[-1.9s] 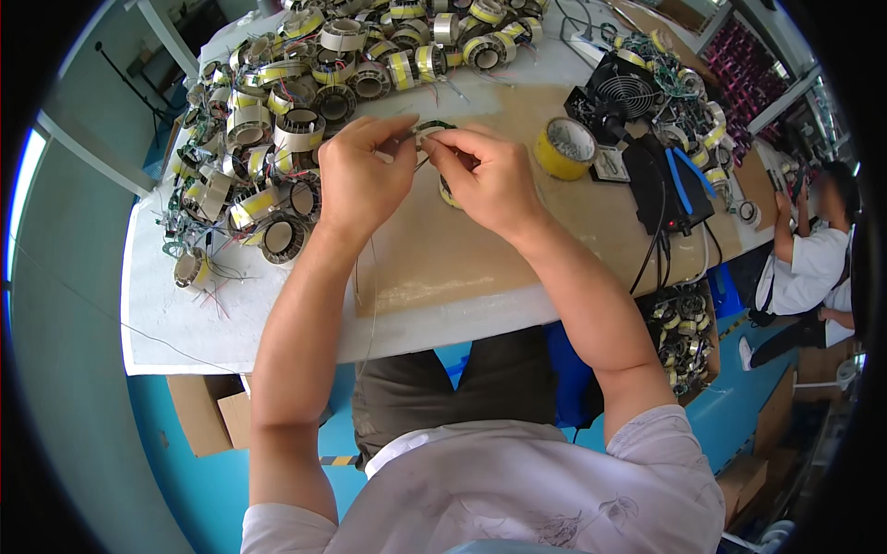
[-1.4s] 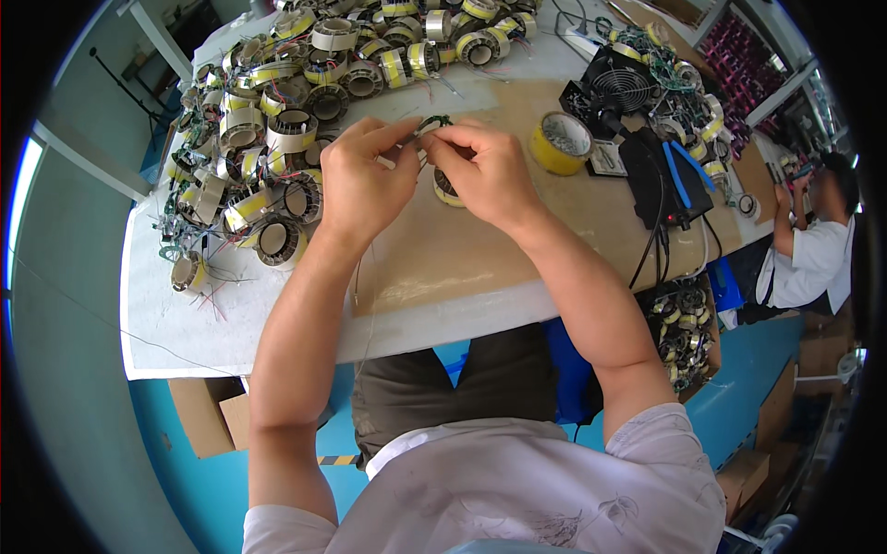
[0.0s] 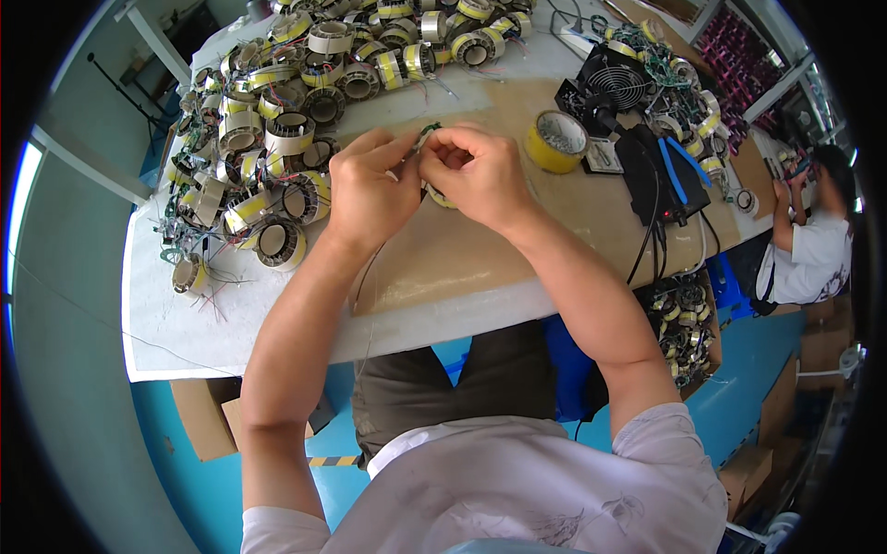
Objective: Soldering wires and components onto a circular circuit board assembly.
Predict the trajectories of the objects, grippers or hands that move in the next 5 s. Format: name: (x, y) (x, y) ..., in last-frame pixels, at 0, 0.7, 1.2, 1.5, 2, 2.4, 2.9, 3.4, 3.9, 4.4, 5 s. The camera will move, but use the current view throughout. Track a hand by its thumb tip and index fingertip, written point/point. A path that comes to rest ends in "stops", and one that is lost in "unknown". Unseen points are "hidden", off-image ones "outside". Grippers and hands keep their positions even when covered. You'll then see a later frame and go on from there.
green ring circuit board with wires: (428, 134) (412, 139) (405, 131) (395, 127) (395, 133) (393, 130) (399, 133) (398, 126) (428, 117) (423, 119) (431, 121)
yellow-taped ring assembly: (443, 191) (453, 178) (427, 186) (408, 183) (405, 190) (409, 190) (415, 192) (422, 193) (425, 197) (427, 187) (432, 188)
thin silver solder wire: (374, 294) (376, 282) (370, 266) hidden hidden hidden hidden hidden hidden (370, 286) (370, 287)
left hand: (408, 155)/(416, 132) (401, 147)/(393, 137) (399, 137)/(397, 123) (388, 135)/(386, 122) (381, 135)/(378, 126) (382, 133)/(377, 122) (387, 145)/(384, 129) (384, 130)/(382, 117) (402, 132)/(403, 111) (406, 133)/(407, 114) (407, 137)/(410, 119)
right hand: (424, 156)/(430, 150) (454, 183)/(476, 132) (439, 202)/(456, 178) (411, 211)/(434, 184) (402, 184)/(416, 177) (412, 178)/(424, 176) (415, 206)/(401, 185) (413, 174)/(414, 175) (422, 155)/(419, 149) (422, 140)/(423, 138) (423, 143)/(426, 142)

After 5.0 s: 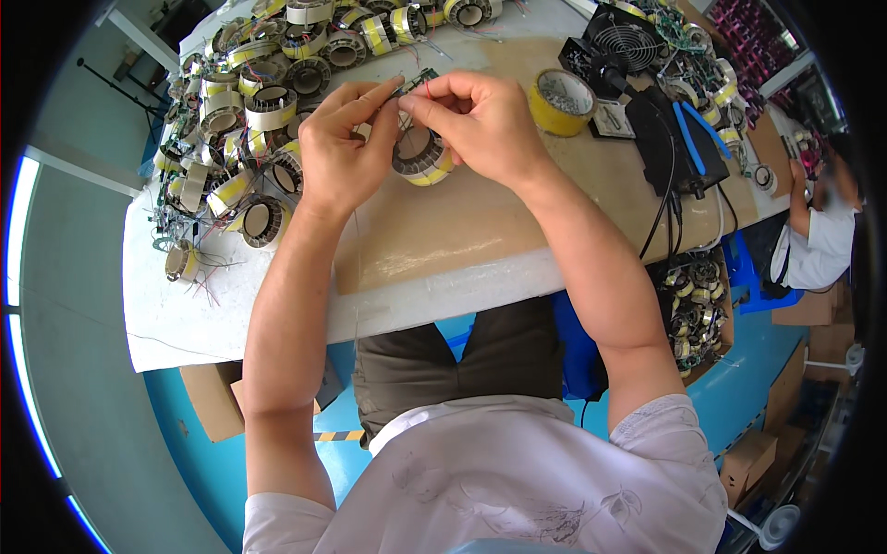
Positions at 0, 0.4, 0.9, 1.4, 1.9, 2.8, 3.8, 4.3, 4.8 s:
green ring circuit board with wires: (417, 83) (410, 84) (409, 81) (413, 83) (412, 74) (421, 96) (424, 96) (431, 97) (432, 95)
left hand: (392, 102)/(395, 83) (393, 92)/(391, 92) (390, 87)/(394, 91) (394, 91)/(396, 89) (405, 96)/(404, 83) (385, 91)/(377, 66) (389, 97)/(391, 100) (400, 103)/(398, 105) (393, 103)/(397, 108)
right hand: (409, 106)/(414, 106) (413, 97)/(420, 93) (418, 91)/(425, 93) (419, 92)/(427, 97) (429, 91)/(431, 92) (447, 85)/(441, 75) (447, 85)/(444, 75) (483, 59)/(480, 59) (654, 92)/(631, 97)

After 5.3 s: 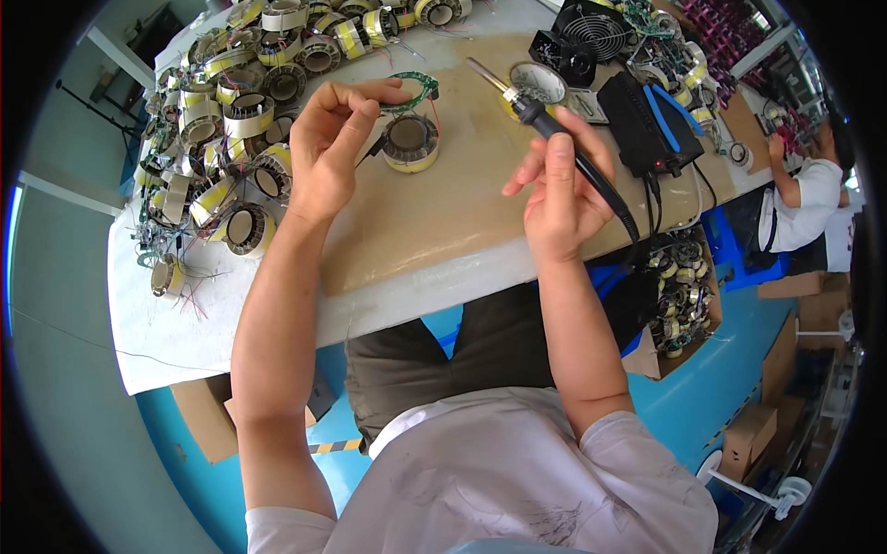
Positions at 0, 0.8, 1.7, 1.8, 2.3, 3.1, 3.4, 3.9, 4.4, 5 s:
black-handled soldering iron: (550, 127) (511, 154) (558, 126) (563, 120) (543, 115) (541, 120) (538, 120) (539, 119) (537, 119) (547, 121)
thin silver solder wire: hidden (344, 261) (350, 260) (350, 260) (353, 260) (365, 256) stops
left hand: (370, 101)/(373, 106) (372, 103)/(373, 105) (375, 104)/(373, 105) (374, 103)/(374, 105) (382, 102)/(381, 101) (387, 100)/(389, 93) (387, 101)/(388, 92) (389, 102)/(389, 95) (391, 103)/(390, 95) (382, 101)/(383, 96)
right hand: (557, 140)/(563, 119) (517, 159)/(519, 138) (576, 135)/(562, 114) (583, 127)/(565, 106) (567, 113)/(544, 100) (556, 113)/(536, 105) (552, 113)/(534, 105) (550, 112)/(534, 104) (549, 113)/(533, 104) (561, 118)/(548, 105)

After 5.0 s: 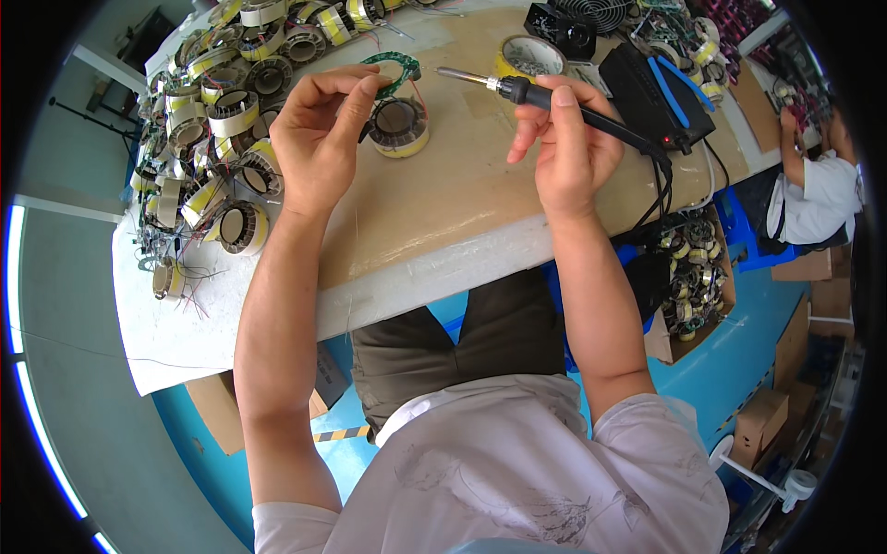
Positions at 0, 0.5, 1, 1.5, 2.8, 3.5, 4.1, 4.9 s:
yellow-taped ring assembly: (399, 126) (399, 126) (399, 126) (422, 102) hidden hidden hidden hidden
black-handled soldering iron: (538, 97) (541, 92) (592, 46) stops
yellow-taped ring assembly: (261, 169) (261, 169) (261, 169) (261, 169) (261, 169) (380, 121) (387, 136) (379, 135)
left hand: (365, 87)/(366, 82) (365, 90)/(367, 88) (375, 91)/(372, 90) (323, 77)/(327, 81) (436, 170)/(447, 165) (140, 169)/(141, 160) (138, 116)/(136, 132) (195, 97)/(193, 86)
right hand: (558, 93)/(543, 80) (564, 87)/(553, 77) (591, 53)/(577, 55) (423, 76)/(442, 69) (548, 9)/outside (403, 96)/(383, 93) (404, 117)/(404, 103) (401, 126)/(402, 109)

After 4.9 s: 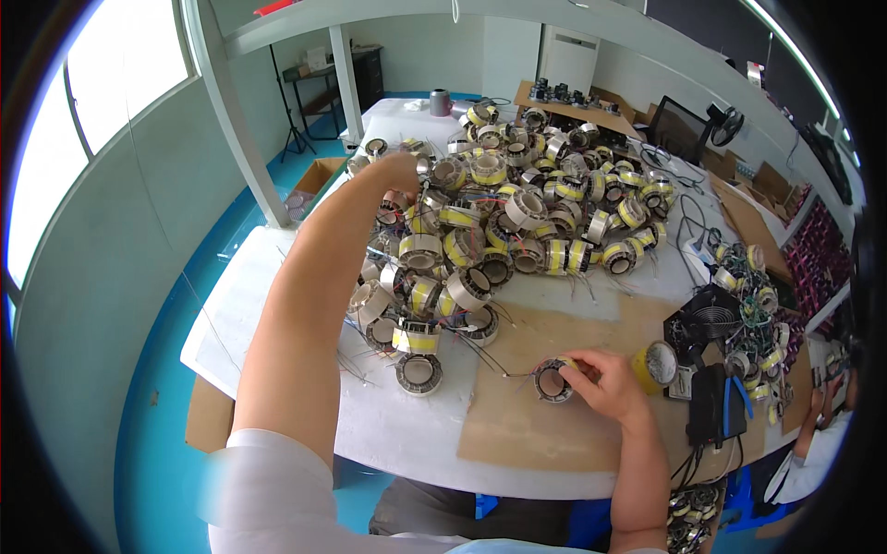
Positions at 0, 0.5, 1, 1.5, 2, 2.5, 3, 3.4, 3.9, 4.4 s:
yellow-taped ring assembly: (556, 379) (556, 381) (556, 386) (583, 346) (594, 346) (594, 356) (590, 360) (591, 363) (588, 362) (589, 379)
green ring circuit board with wires: hidden hidden (384, 140) (394, 168) (546, 421) (549, 422) (549, 422) (549, 422) (549, 422) (548, 365)
thin silver solder wire: hidden hidden hidden hidden hidden (425, 441) (427, 429) (426, 429) (449, 424) hidden
left hand: (405, 198)/(407, 185) (399, 187)/(402, 180) (381, 146)/(385, 128) (383, 170)/(402, 126) (522, 416)/(550, 386) (490, 389)/(528, 385) (509, 352)/(514, 344) (508, 343)/(511, 337) (538, 357)/(524, 344) (537, 373)/(533, 365)
right hand: (565, 374)/(568, 359) (559, 373)/(563, 359) (559, 371)/(560, 358) (574, 329)/(582, 322) (580, 325)/(594, 319) (576, 332)/(588, 327) (567, 347)/(581, 328) (567, 358)/(578, 335) (593, 331)/(593, 354) (622, 324)/(621, 320)

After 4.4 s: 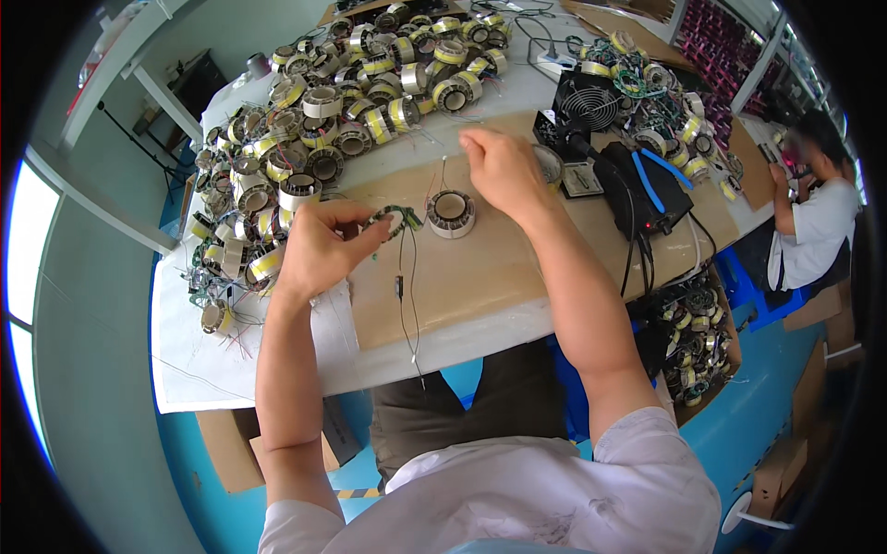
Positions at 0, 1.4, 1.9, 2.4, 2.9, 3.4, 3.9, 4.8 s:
yellow-taped ring assembly: (450, 213) (445, 233) (437, 252) stops
green ring circuit board with wires: (396, 220) (368, 191) (393, 191) (398, 190) (400, 190) (407, 188) stops
thin silver solder wire: hidden (351, 339) (364, 342) (367, 332) (370, 333) (373, 341) (375, 345) hidden
left hand: (386, 233)/(383, 228) (360, 202)/(352, 187) (381, 201)/(372, 189) (380, 206)/(376, 185) (384, 212)/(381, 189) (391, 207)/(389, 188) stops
right hand: (465, 147)/(466, 145) (455, 258)/(422, 206) (422, 214)/(411, 204) (399, 211)/(395, 205) (400, 208)/(400, 202) (405, 207)/(406, 203) (408, 207)/(411, 201) (414, 208)/(426, 204)

